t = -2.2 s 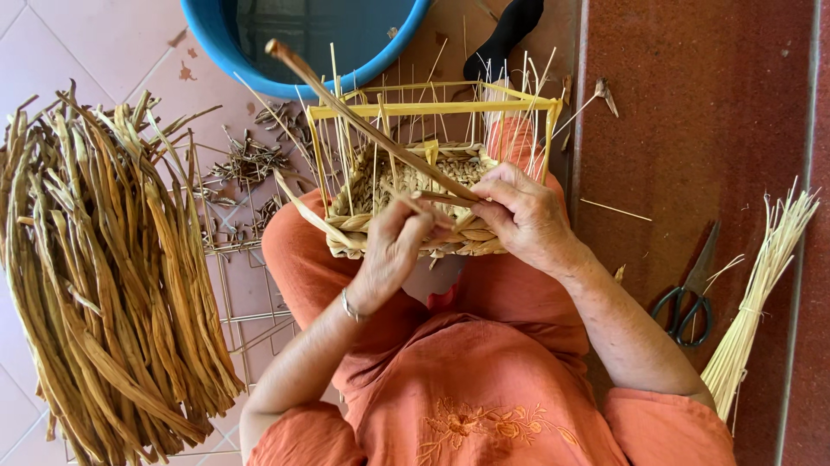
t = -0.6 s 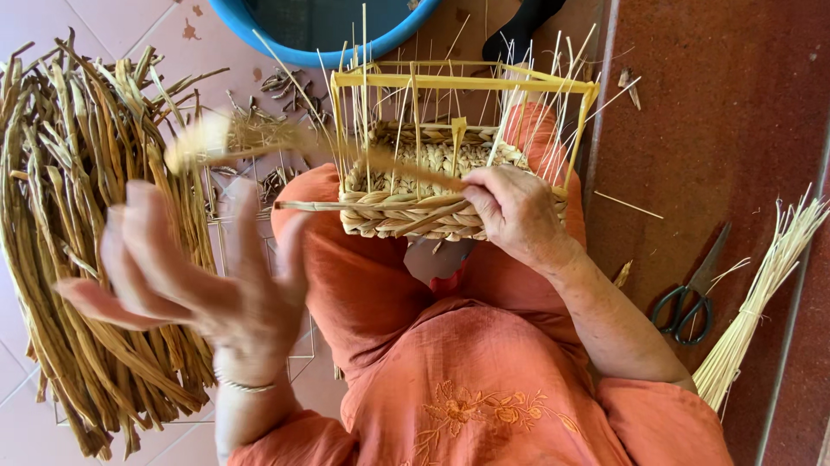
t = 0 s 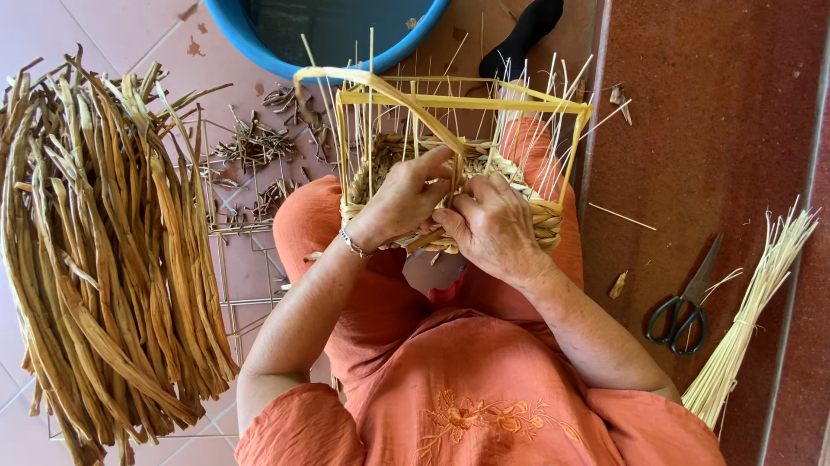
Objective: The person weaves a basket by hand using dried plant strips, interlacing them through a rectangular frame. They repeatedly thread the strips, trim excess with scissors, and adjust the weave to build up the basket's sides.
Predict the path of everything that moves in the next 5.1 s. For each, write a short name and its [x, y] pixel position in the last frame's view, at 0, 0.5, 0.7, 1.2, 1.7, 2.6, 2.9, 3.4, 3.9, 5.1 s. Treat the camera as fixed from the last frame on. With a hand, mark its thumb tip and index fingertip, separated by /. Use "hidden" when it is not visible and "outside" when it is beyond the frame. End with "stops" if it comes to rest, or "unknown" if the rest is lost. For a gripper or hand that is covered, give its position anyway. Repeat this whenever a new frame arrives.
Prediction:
woven basket on rectangular frame: [454, 175] [451, 171] [455, 173] [468, 161] [460, 171] [452, 168] [448, 166] [453, 168] [459, 161] [445, 168]
dried plant strip: [383, 88] [405, 98] [405, 98] [521, 88] [526, 132] [312, 247] [251, 261] [288, 260] [300, 291] [348, 278]
left hand: [443, 187]/[453, 157] [411, 185]/[410, 177] [409, 201]/[418, 162] [402, 186]/[404, 199] [364, 224]/[373, 224] [208, 253]/[227, 249] [271, 289]/[281, 265] [420, 186]/[410, 168] [425, 233]/[407, 192] [158, 262]/[159, 268]
right hand: [439, 213]/[463, 211] [567, 192]/[575, 181] [555, 199]/[543, 193] [574, 178]/[562, 175] [571, 176]/[555, 159] [469, 218]/[460, 197] [446, 212]/[426, 205] [450, 213]/[437, 188] [444, 206]/[436, 201] [444, 187]/[445, 181]

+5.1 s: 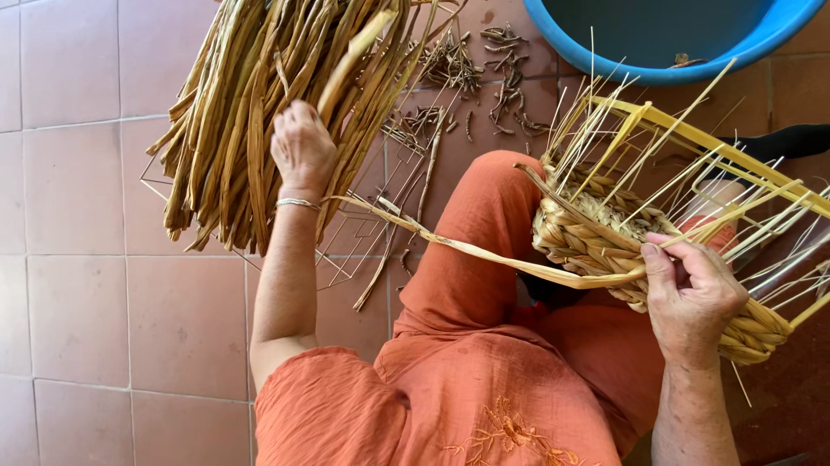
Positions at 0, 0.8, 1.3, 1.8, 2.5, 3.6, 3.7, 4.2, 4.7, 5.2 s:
woven basket on rectangular frame: [674, 233] [731, 236] stops
black-handled scissors: outside outside outside outside outside outside [737, 452] [715, 443] outside outside
dried plant strip: [486, 255] [521, 251] stops
dried plant strip: [344, 71] [499, 154] [600, 239] [603, 291] [615, 296] [664, 368] [678, 378] [668, 378] [670, 372] [661, 364]
left hand: [315, 113]/[312, 119] [485, 209]/[479, 214] [730, 381]/[754, 370] [759, 398]/[764, 381] [789, 403]/[794, 385] [760, 380]/[760, 375] [775, 381]/[767, 380] [779, 372]/[779, 367] [791, 357]/[794, 349] [782, 344]/[778, 342]
right hand: [648, 245]/[654, 241] [659, 312]/[667, 296] [751, 397]/[789, 386] [782, 417]/[808, 400] [794, 411]/[809, 412] [731, 412]/[726, 407] [689, 428]/[695, 432] [664, 445]/[690, 454] [715, 433]/[775, 419] [717, 423]/[781, 407]

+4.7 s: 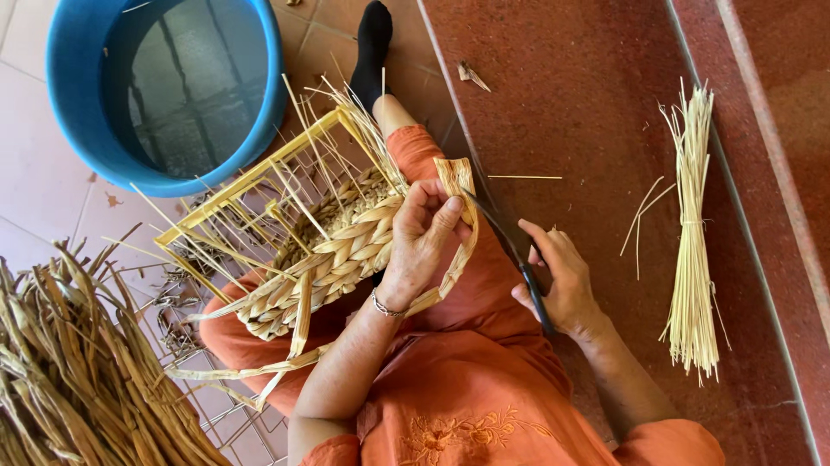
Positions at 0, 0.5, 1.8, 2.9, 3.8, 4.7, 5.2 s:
woven basket on rectangular frame: [296, 233] [296, 233] [296, 233] [244, 276] [281, 252] [271, 251] [265, 256]
black-handled scissors: [519, 261] [496, 248] [561, 191] [426, 296] stops
dried plant strip: [292, 356] [292, 356] [292, 356] [290, 342] [299, 335] [205, 274] [262, 295]
dried plant strip: [421, 304] [420, 302] [283, 374] [166, 402] [204, 368] [190, 393] [251, 368]
left hand: [455, 202]/[456, 193] [448, 200]/[452, 197] [381, 244]/[392, 248] [212, 328]/[198, 326] [254, 386]/[245, 369] [200, 289]/[218, 283] [220, 333]/[191, 319]
right hand: [509, 284]/[528, 222] [486, 287]/[503, 224] [549, 216]/[566, 196] [257, 304]/[238, 291] [263, 275]/[244, 281] [266, 288]/[253, 284] [266, 309]/[260, 293]

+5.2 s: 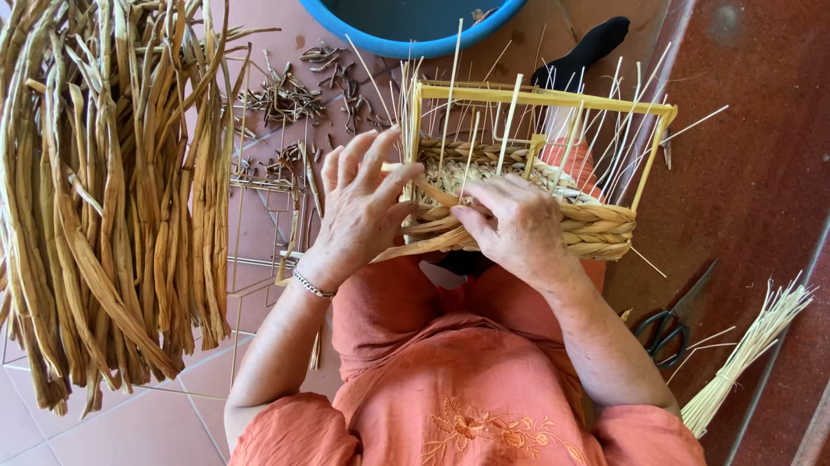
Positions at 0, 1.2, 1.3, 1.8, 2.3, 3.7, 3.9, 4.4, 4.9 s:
dried plant strip: [434, 194] [343, 190] [343, 192] [337, 205] [333, 224] [358, 152] [366, 128] [346, 180] [328, 211]
dried plant strip: [396, 251] [355, 138] [363, 132] [404, 86] [373, 157] [296, 237] [295, 262] [304, 270] [300, 288]
left hand: [416, 204]/[411, 174] [410, 213]/[427, 182] [427, 229]/[435, 203] [443, 153]/[437, 139] [404, 214]/[434, 211] [389, 199]/[398, 183] [411, 203]/[414, 182] [409, 187]/[413, 165] [404, 208]/[398, 182]
right hand: [457, 214]/[465, 197] [465, 201]/[464, 192] [469, 204]/[470, 193] [469, 195]/[468, 186] [456, 199]/[454, 193] [430, 199]/[439, 190] [437, 195]/[452, 167] [424, 204]/[421, 196] [400, 172]/[374, 152]

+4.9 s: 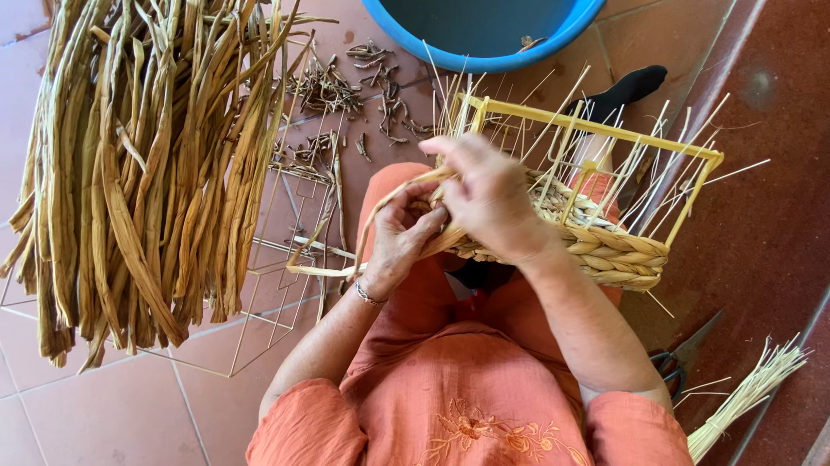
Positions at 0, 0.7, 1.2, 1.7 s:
dried plant strip: [383, 201] [448, 151] [341, 190] [410, 201]
dried plant strip: [331, 272] [331, 272] [380, 265] [297, 231]
left hand: [442, 211]/[438, 184] [402, 182]/[405, 180] [282, 171]/[319, 173] [396, 204]/[400, 198]
right hand: [449, 174]/[430, 151] [485, 195]/[514, 154] [472, 210]/[473, 201] [453, 207]/[461, 194]

